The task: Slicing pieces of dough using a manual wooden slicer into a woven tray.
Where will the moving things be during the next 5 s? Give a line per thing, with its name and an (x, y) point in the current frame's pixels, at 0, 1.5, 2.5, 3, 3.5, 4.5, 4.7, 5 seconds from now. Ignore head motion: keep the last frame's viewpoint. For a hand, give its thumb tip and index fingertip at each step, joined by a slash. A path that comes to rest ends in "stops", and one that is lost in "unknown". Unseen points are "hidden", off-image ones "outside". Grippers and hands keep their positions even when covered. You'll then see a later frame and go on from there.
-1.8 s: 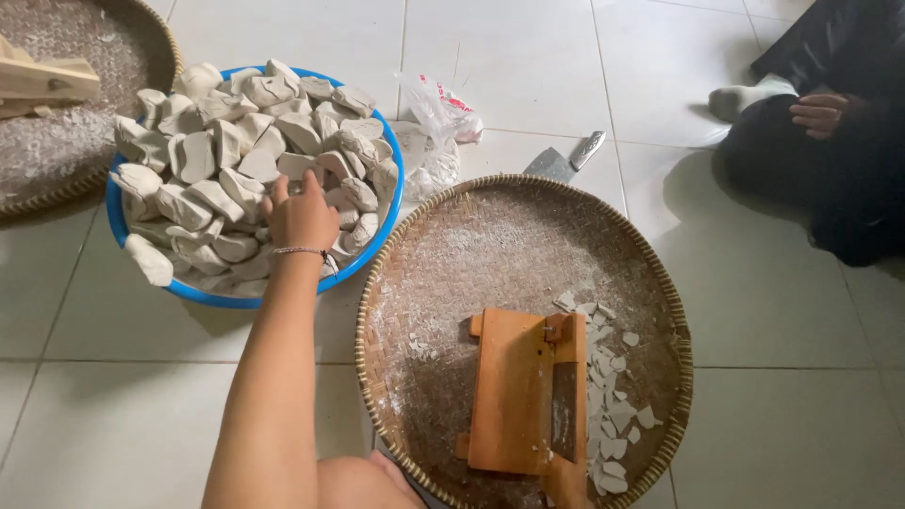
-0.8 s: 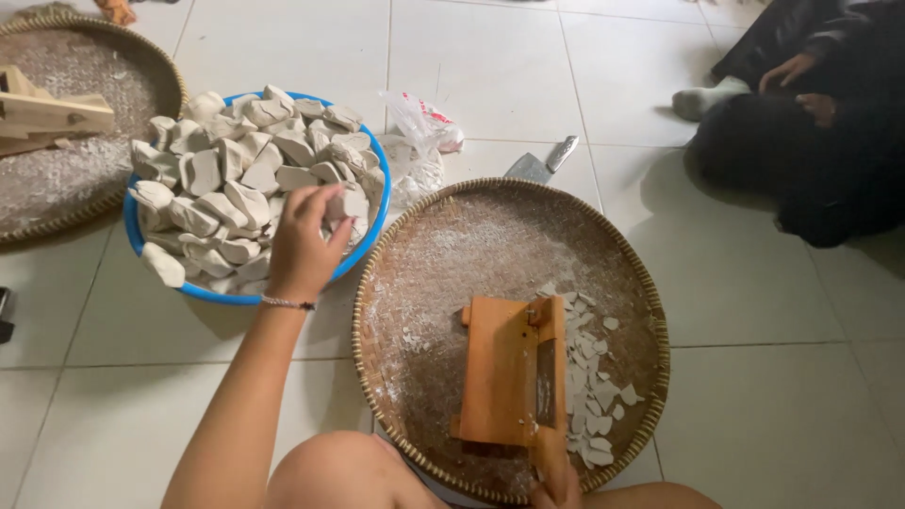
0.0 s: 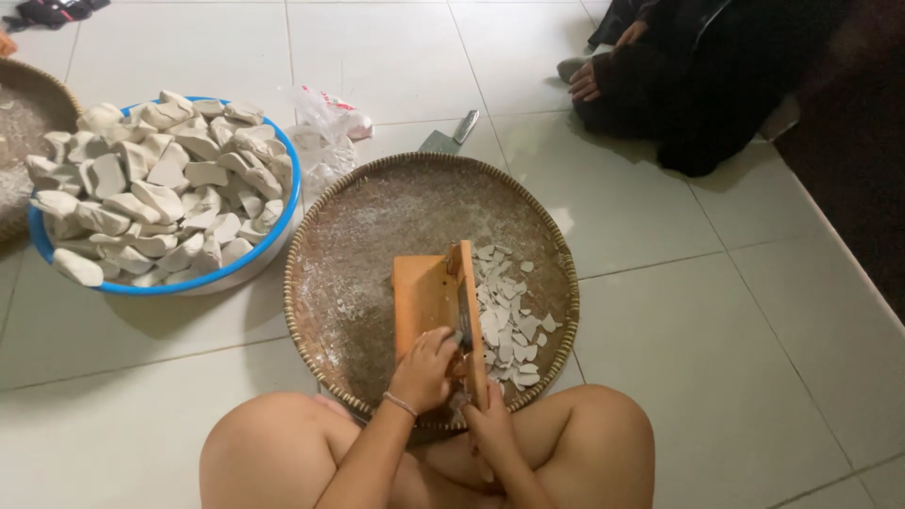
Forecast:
wooden slicer with hinged blade: (448, 308) (434, 311) (436, 308) (430, 307) (434, 306) (435, 307) (437, 311) (428, 312)
left hand: (445, 365)/(456, 339) (441, 341)/(449, 321) (440, 345)/(446, 322) (443, 347)/(449, 323) stops

